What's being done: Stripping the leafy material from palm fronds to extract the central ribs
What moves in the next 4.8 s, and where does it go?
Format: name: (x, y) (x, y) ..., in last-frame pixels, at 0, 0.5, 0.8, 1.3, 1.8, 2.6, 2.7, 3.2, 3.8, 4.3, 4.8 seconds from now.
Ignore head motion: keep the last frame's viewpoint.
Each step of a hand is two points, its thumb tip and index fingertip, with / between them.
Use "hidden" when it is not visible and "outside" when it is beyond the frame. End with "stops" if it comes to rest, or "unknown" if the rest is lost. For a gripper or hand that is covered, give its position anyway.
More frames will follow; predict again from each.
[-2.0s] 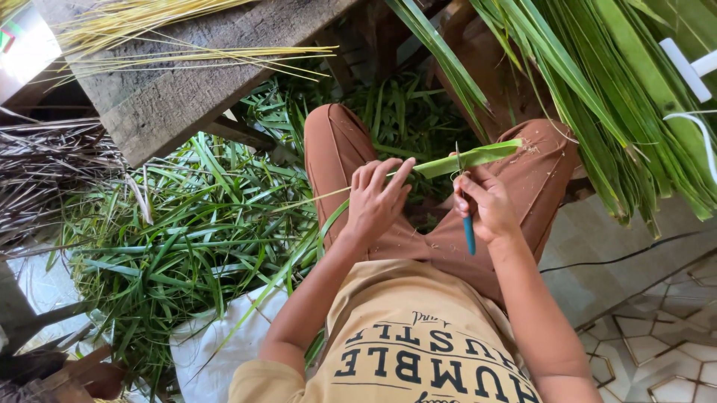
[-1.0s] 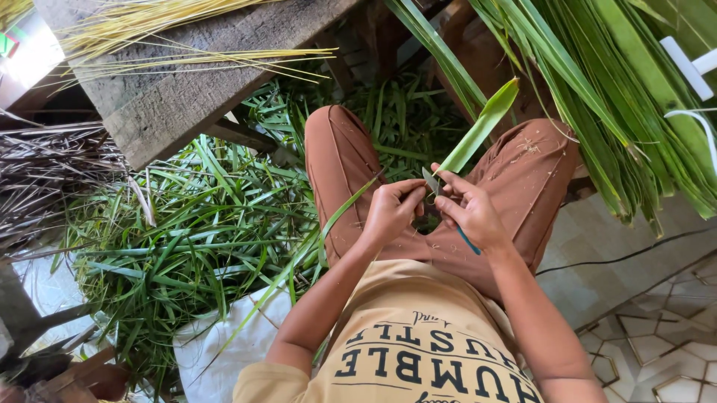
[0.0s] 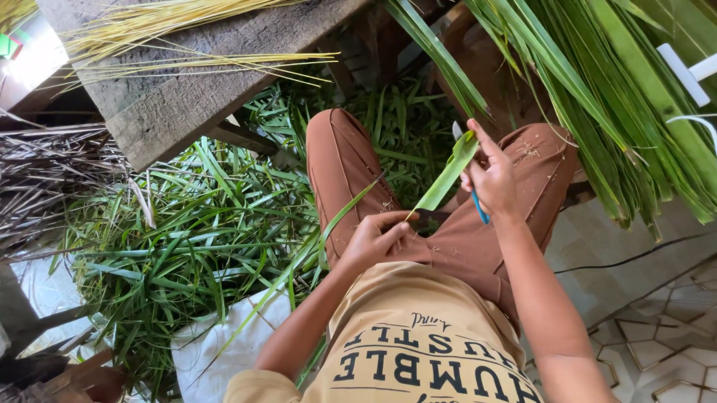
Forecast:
blue-handled knife: (470, 179) (461, 188) (461, 183) (459, 186) (444, 197) (462, 193) (464, 189) (444, 204) (449, 194) (444, 189) (427, 219)
palm leaflet with yellow midrib: (412, 213) (405, 199) (386, 186) (349, 166) (403, 191) (410, 203) (408, 209) (423, 178) (410, 197) (402, 200) (410, 184)
left hand: (403, 227)/(414, 219) (399, 214)/(404, 204) (381, 197)/(386, 187) (356, 167)/(361, 157) (402, 198)/(408, 187) (403, 215)/(410, 209) (399, 219)/(407, 212) (418, 191)/(424, 179) (405, 209)/(415, 199) (397, 214)/(405, 205) (405, 196)/(413, 190)
right hand: (464, 158)/(470, 119) (458, 149)/(454, 128) (464, 145)/(462, 149) (458, 156)/(442, 143) (438, 174)/(438, 147) (457, 168)/(453, 143) (461, 162)/(459, 137) (437, 183)/(438, 158) (442, 168)/(440, 144) (435, 164)/(438, 141) (418, 199)/(415, 175)

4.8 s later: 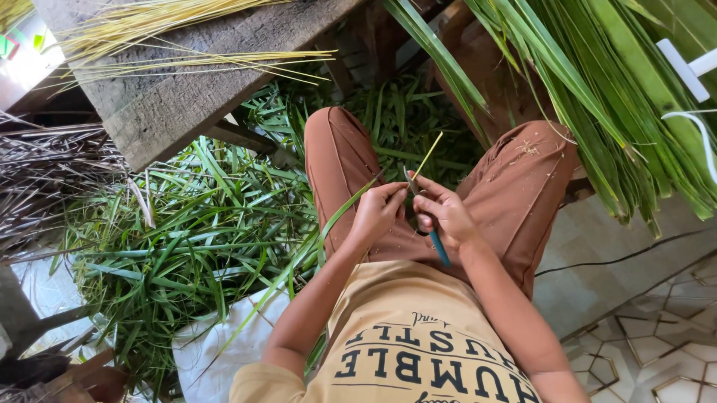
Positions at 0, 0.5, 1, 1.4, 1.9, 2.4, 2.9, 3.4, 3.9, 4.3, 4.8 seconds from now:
blue-handled knife: (426, 218) (442, 189) (434, 207) (467, 174) (456, 181) (443, 192) (468, 182) (518, 158) (601, 180) (619, 163) (541, 163)
palm leaflet with yellow midrib: (408, 184) (403, 198) (405, 192) (391, 197) (395, 197) (251, 71) (239, 79) (243, 62) stops
left hand: (403, 195)/(412, 189) (398, 211)/(406, 202) (399, 204)/(404, 191) (387, 207)/(395, 198) (386, 200)/(396, 196) (299, 74)/(304, 74) (314, 87)/(317, 81) (445, 173)/(447, 166) (439, 182)/(448, 173) (431, 180)/(439, 173) (493, 196)/(493, 160)
right hand: (417, 198)/(413, 174) (438, 161)/(434, 139) (423, 184)/(419, 160) (460, 146)/(455, 124) (450, 157)/(447, 131) (432, 167)/(426, 147) (443, 164)/(450, 162) (505, 157)/(506, 149) (579, 164)/(588, 161) (605, 140)/(616, 137) (528, 136)/(534, 130)

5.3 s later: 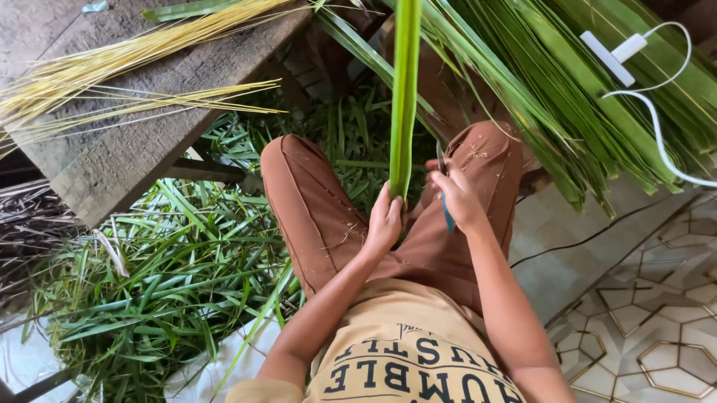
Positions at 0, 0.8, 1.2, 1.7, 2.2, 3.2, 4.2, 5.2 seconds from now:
blue-handled knife: (445, 190) (421, 232) (424, 221) (404, 217) (402, 210) (421, 219) (424, 196) (430, 190)
long green palm leaflet with brown tip: (404, 95) (402, 99) (414, 104) (432, 106) (418, 107) (415, 123) (417, 139) (406, 168)
left hand: (399, 200)/(405, 180) (386, 204)/(392, 189) (384, 205)/(388, 195) (386, 204)/(388, 201) (379, 206)/(388, 207) (378, 232)/(384, 238) (368, 243)/(364, 219) (366, 237)/(365, 217)
right hand: (432, 173)/(429, 167) (428, 213)/(408, 224) (416, 221)/(414, 199) (397, 213)/(390, 187) (402, 212)/(396, 187) (410, 195)/(407, 167) (415, 180)/(416, 150) (422, 173)/(425, 144)

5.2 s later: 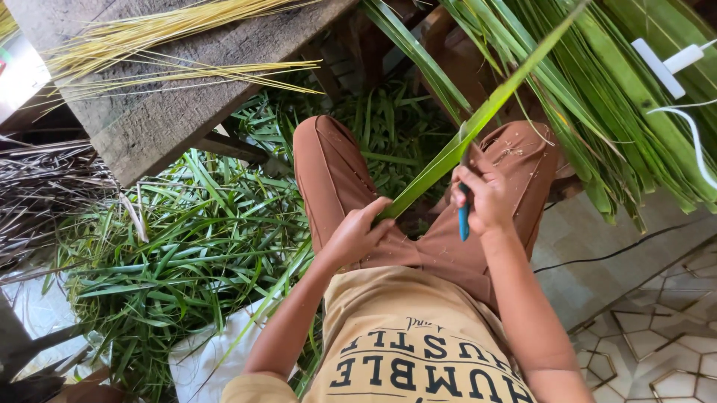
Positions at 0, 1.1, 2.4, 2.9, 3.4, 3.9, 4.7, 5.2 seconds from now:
blue-handled knife: (463, 188) (462, 189) (491, 169) (406, 215) (406, 215) (409, 216) (423, 221) (457, 192)
long green palm leaflet with brown tip: (443, 162) (418, 193) (339, 191) (369, 192) (367, 195) (389, 194) (407, 194) (393, 212)
left hand: (394, 225)/(395, 206) (397, 228)/(405, 209) (343, 196)/(350, 195) (388, 191)/(386, 172) (388, 190)/(382, 182) (396, 192)/(398, 195) (400, 188)/(408, 191) (394, 207)/(394, 221)
right hand: (458, 170)/(464, 141) (457, 175)/(466, 144) (483, 157)/(493, 120) (399, 209)/(400, 167) (399, 205)/(399, 165) (406, 209)/(398, 175) (417, 210)/(409, 177) (457, 176)/(451, 141)

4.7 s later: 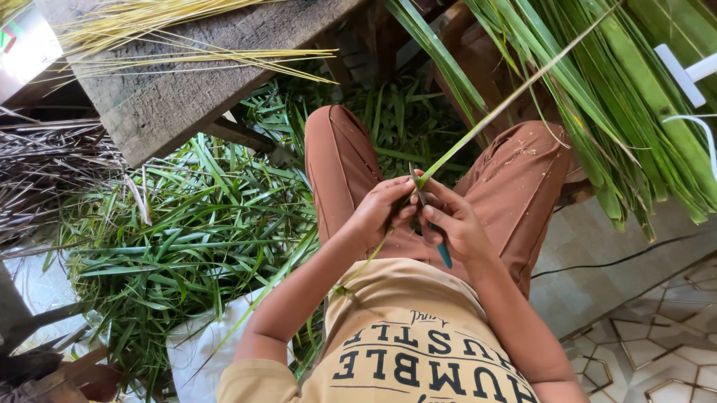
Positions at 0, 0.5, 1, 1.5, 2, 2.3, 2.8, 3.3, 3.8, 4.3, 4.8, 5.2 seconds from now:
blue-handled knife: (430, 218) (465, 190) (509, 153) (421, 204) (445, 195) (476, 174) (528, 164) (433, 206) (427, 213) (454, 220) (423, 215) (435, 210)
long green palm leaflet with brown tip: (414, 190) (400, 207) (330, 196) (388, 190) (393, 197) (379, 201) (350, 189) (394, 186) (398, 185) (400, 188) (419, 188) (419, 187)
left hand: (408, 184)/(415, 187) (401, 202)/(399, 217) (335, 185)/(340, 190) (402, 172)/(408, 173) (403, 197)/(404, 195) (378, 210)/(380, 208) (356, 192)/(365, 196) (399, 194)/(405, 204) (402, 191)/(398, 188) (392, 197)/(397, 200) (405, 188)/(405, 201) (407, 194)/(418, 200)
right hand: (425, 206)/(418, 172) (466, 174)/(462, 138) (509, 133)/(521, 98) (414, 197)/(414, 161) (440, 182)/(440, 150) (474, 157)/(478, 123) (528, 147)/(541, 122) (428, 195)/(425, 162) (424, 195)/(424, 156) (444, 189)/(442, 151) (415, 207)/(411, 193) (428, 199)/(425, 174)

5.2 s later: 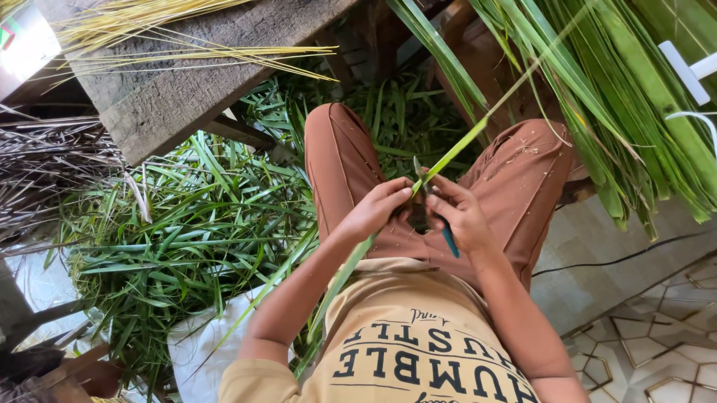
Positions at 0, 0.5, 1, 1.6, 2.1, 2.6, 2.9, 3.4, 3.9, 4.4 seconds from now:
blue-handled knife: (436, 208) (487, 177) (437, 208) (467, 176) (433, 206) (481, 168) (432, 210) (457, 218) (426, 216) (441, 211)
long green palm leaflet with brown tip: (420, 185) (390, 197) (411, 192) (388, 205) (410, 175) (384, 199) (402, 183) (409, 185) (431, 181) (424, 186)
left hand: (408, 192)/(419, 198) (378, 202)/(387, 207) (401, 198)/(409, 202) (374, 211)/(385, 215) (403, 183)/(418, 184) (376, 212)/(386, 217) (395, 203)/(399, 185) (391, 199)/(394, 199) (411, 191)/(415, 195) (415, 201)/(420, 187)
right hand: (429, 198)/(426, 172) (480, 159)/(482, 125) (428, 194)/(426, 164) (462, 159)/(463, 127) (426, 192)/(424, 160) (479, 147)/(479, 114) (426, 189)/(424, 154) (444, 187)/(442, 157) (420, 207)/(419, 197) (433, 199)/(428, 174)

